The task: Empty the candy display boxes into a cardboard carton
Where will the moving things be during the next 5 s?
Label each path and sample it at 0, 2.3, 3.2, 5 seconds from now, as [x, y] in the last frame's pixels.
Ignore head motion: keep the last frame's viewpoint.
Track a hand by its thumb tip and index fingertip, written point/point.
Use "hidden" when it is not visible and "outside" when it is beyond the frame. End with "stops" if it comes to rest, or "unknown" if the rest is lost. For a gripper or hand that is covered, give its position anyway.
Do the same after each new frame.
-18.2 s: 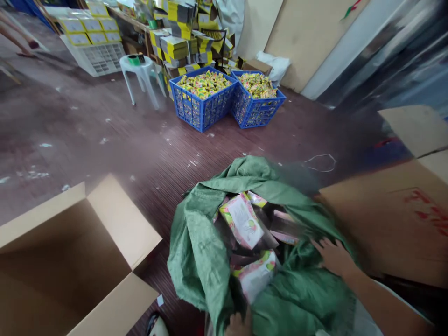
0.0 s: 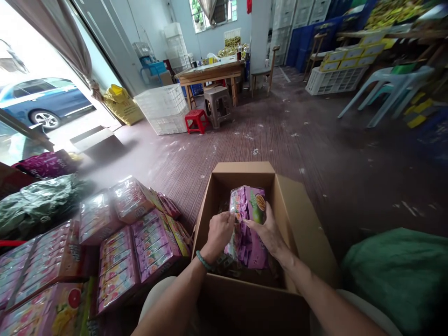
purple passion fruit candy display box: [248, 225] [239, 214] [240, 207] [239, 199]
right hand: [245, 218]/[261, 198] [278, 193]/[259, 194] [296, 189]/[266, 184] [265, 213]/[259, 218]

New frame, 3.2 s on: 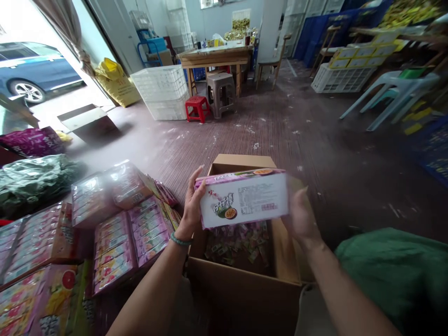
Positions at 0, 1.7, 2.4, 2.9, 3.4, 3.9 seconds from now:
purple passion fruit candy display box: [243, 198] [240, 190] [302, 175] [225, 206] [259, 201] [250, 183]
left hand: [206, 182]/[202, 171] [223, 190]/[232, 200] [184, 204]/[198, 210] [200, 209]/[211, 205] [242, 231]/[231, 205] [241, 190]/[223, 174]
right hand: [302, 183]/[269, 177] [267, 205]/[261, 209] [299, 212]/[290, 215] [255, 235]/[247, 242] [255, 245]/[254, 226] [258, 247]/[258, 229]

